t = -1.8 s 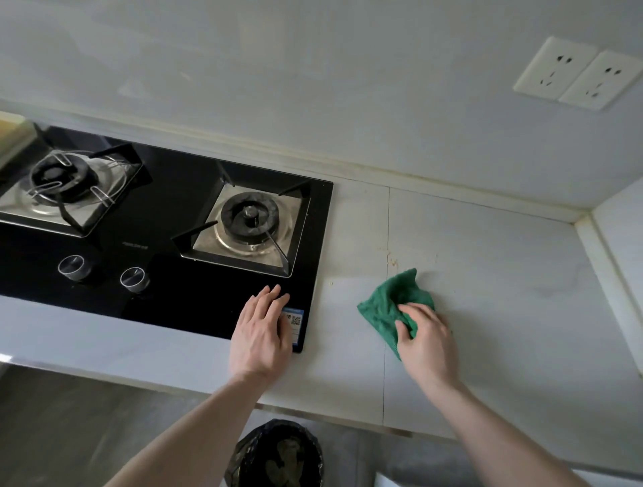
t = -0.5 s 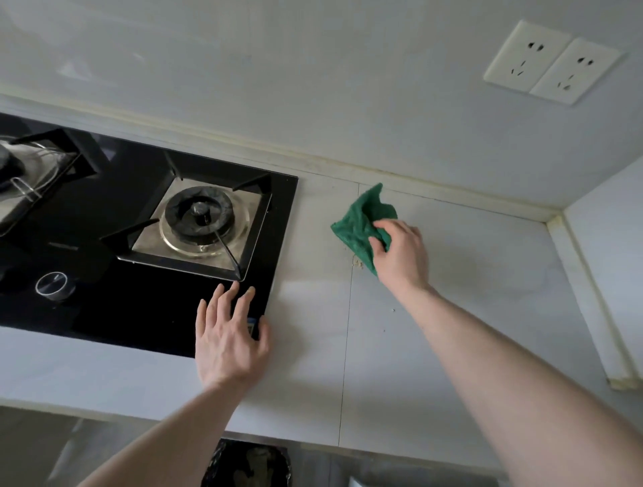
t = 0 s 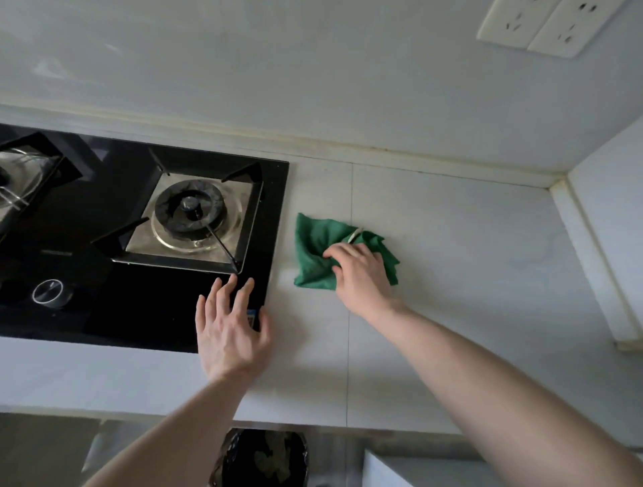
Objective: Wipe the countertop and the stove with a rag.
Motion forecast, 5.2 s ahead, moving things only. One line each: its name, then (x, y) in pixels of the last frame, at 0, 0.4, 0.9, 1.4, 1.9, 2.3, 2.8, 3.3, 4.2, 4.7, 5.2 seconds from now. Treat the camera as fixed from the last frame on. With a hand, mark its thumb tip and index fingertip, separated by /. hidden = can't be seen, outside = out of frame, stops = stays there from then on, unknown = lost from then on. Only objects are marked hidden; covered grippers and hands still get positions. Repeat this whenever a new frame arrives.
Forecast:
green rag: (337, 251) (471, 245) (471, 270) (448, 252) (537, 285) (399, 268) (505, 230) (478, 207) (356, 250) (337, 193) (324, 268)
yellow food crumbs: (375, 294) (375, 294) (375, 294) (375, 294) (375, 294) (375, 294) (375, 294) (375, 294) (375, 294) (375, 294) (335, 316)
left hand: (262, 311)/(248, 282) (265, 312)/(250, 282) (267, 311)/(255, 281) (265, 311)/(254, 280) (268, 313)/(262, 281) stops
right hand: (339, 269)/(327, 256) (495, 264)/(493, 247) (462, 281)/(467, 268) (460, 274)/(461, 257) (523, 298)/(539, 283) (393, 292)/(395, 272) (519, 249)/(529, 233) (467, 221)/(477, 207) (369, 272)/(363, 256) (336, 213)/(332, 197) (335, 290)/(321, 278)

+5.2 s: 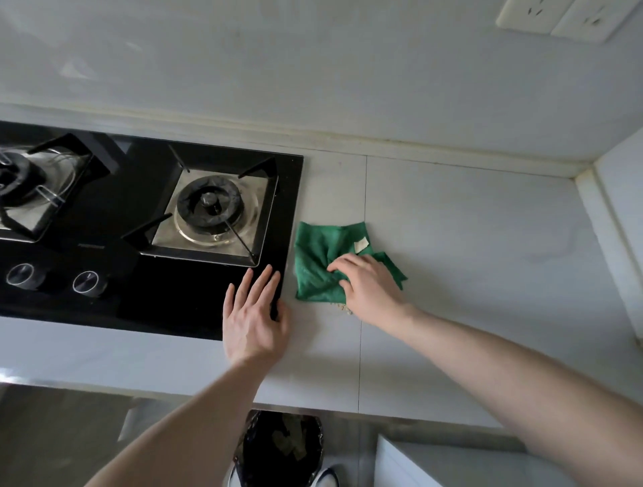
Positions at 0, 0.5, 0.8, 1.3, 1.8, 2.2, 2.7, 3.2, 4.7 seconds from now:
green rag: (335, 260) (349, 170) (328, 166) (343, 185) (323, 277) (395, 185) (395, 172) (343, 178) (392, 267)
yellow food crumbs: (345, 307) (354, 307) (354, 307) (354, 307) (341, 320) (354, 318) stops
right hand: (345, 281)/(332, 270) (366, 179)/(359, 165) (334, 163)/(326, 147) (347, 199)/(345, 185) (339, 290)/(324, 275) (410, 190)/(407, 172) (393, 181)/(391, 166) (344, 194)/(333, 175) (396, 288)/(395, 272)

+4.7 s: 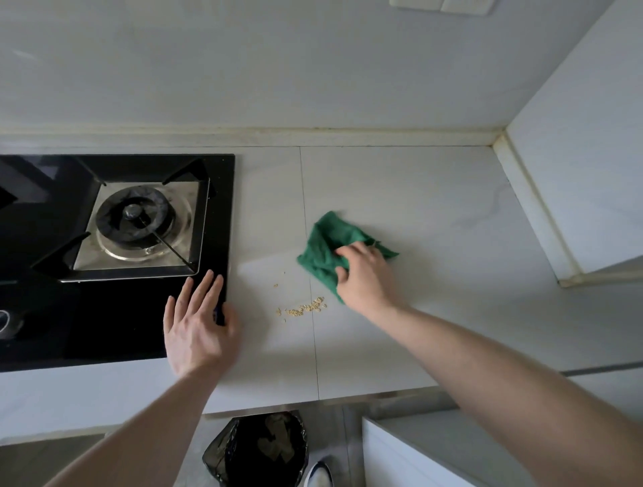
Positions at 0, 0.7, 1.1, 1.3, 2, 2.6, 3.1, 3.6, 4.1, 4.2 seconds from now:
green rag: (336, 251) (514, 269) (397, 275) (372, 283) (388, 235) (303, 283) (277, 279) (274, 288) outside outside
yellow food crumbs: (304, 308) (304, 308) (304, 308) (304, 308) (304, 308) (297, 332) (301, 329) (293, 338) (283, 349) (283, 349)
left hand: (224, 307)/(216, 277) (226, 306)/(217, 276) (227, 306)/(218, 276) (227, 308)/(219, 276) (227, 307)/(218, 277) (227, 306)/(219, 276) (225, 307)/(220, 279) (179, 347)/(194, 320) outside outside
right hand: (342, 271)/(339, 256) (501, 286)/(514, 276) (389, 300)/(396, 284) (371, 294)/(374, 276) (382, 250)/(386, 236) (310, 296)/(303, 282) (288, 289)/(270, 279) (296, 308)/(289, 285) outside outside

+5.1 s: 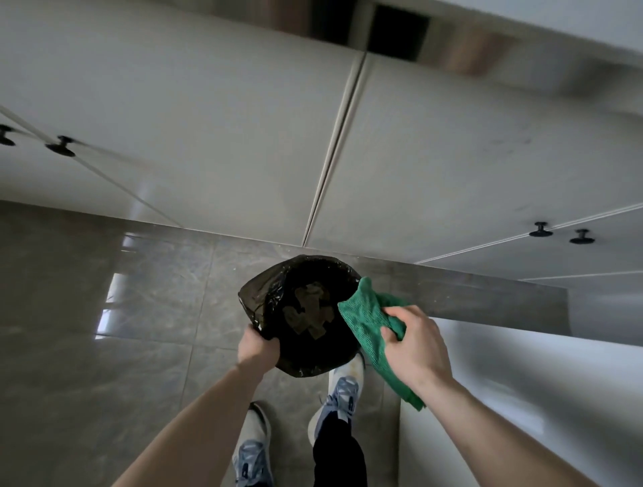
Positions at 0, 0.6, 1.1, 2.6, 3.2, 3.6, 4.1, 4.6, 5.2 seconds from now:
green rag: (376, 329) (453, 385) hidden outside outside outside outside outside outside
trash bin with black liner: (305, 315) (282, 369) (367, 459) (473, 305) (488, 310) (486, 309) (481, 302) (482, 307) (489, 311)
left hand: (272, 338)/(266, 332) (200, 396)/(191, 387) outside/(174, 482) (305, 379)/(307, 369) (295, 382)/(303, 372) (277, 373)/(292, 366) (270, 366)/(281, 359) (273, 369)/(287, 363) (256, 366)/(279, 356)
right hand: (387, 324)/(384, 306) (479, 397)/(471, 352) unknown

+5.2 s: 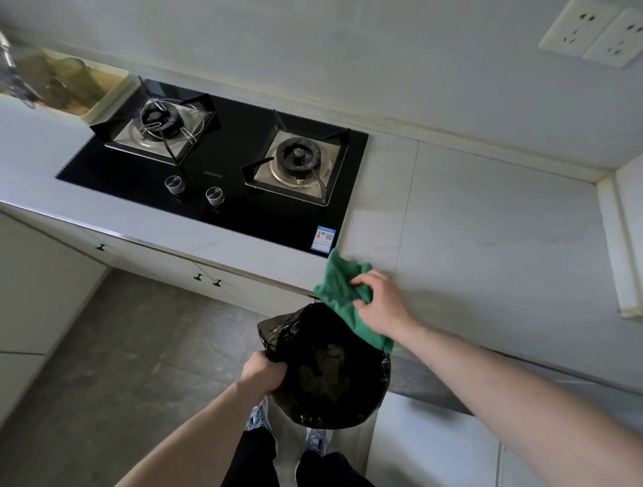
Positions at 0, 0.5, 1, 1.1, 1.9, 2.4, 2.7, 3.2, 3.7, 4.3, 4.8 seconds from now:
green rag: (347, 292) (364, 274) (339, 308) (346, 277) (334, 313) (408, 272) (429, 297) (355, 307) (334, 290) (410, 295) (468, 306)
trash bin with black liner: (329, 365) (330, 365) (322, 370) (324, 367) (317, 369) (320, 365) (321, 365) (317, 368) (310, 364) (316, 365) (324, 368)
left hand: (278, 367)/(282, 368) (279, 371)/(282, 372) (274, 369)/(276, 372) (275, 370)/(277, 371) (268, 368)/(270, 368) (270, 369)/(272, 369) (273, 372)/(276, 371) (269, 373)/(272, 373) (261, 367)/(264, 369) (269, 374)/(271, 374) (279, 375)/(280, 373)
right hand: (355, 302)/(351, 286) (367, 290)/(362, 273) (348, 315)/(342, 301) (354, 288)/(351, 272) (349, 332)/(329, 319) (417, 280)/(414, 259) (428, 312)/(426, 291) (367, 311)/(357, 294) (336, 303)/(330, 280) (423, 294)/(413, 279) (449, 330)/(460, 308)

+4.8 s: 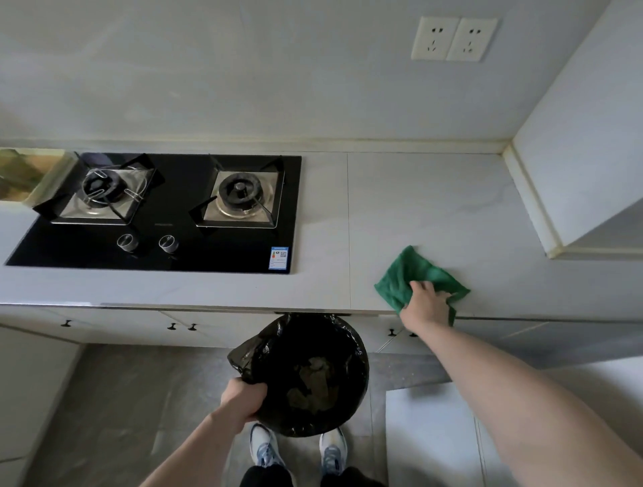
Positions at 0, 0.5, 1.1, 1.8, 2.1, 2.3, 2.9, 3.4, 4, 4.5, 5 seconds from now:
green rag: (417, 282) (315, 329) (436, 272) (347, 228) (306, 269) (306, 317) (443, 265) (307, 341) (304, 322) (145, 375) (16, 353)
trash bin with black liner: (304, 375) (307, 377) (306, 375) (306, 374) (304, 369) (305, 374) (303, 372) (298, 377) (252, 394) (100, 467) outside
left hand: (262, 392)/(263, 391) (266, 390)/(267, 388) (262, 390)/(265, 390) (255, 384)/(259, 386) (252, 379)/(256, 380) (253, 381)/(257, 382) (258, 385)/(259, 387) (258, 385)/(261, 386) (200, 428)/(207, 425) outside outside
right hand: (407, 308)/(412, 286) (328, 330)/(313, 313) (434, 286)/(436, 266) (354, 243)/(347, 224) (321, 283)/(300, 274) (328, 320)/(306, 322) (439, 277)/(444, 263) (321, 349)/(308, 337) (310, 329)/(306, 311) (153, 382)/(143, 365) (31, 356)/(13, 342)

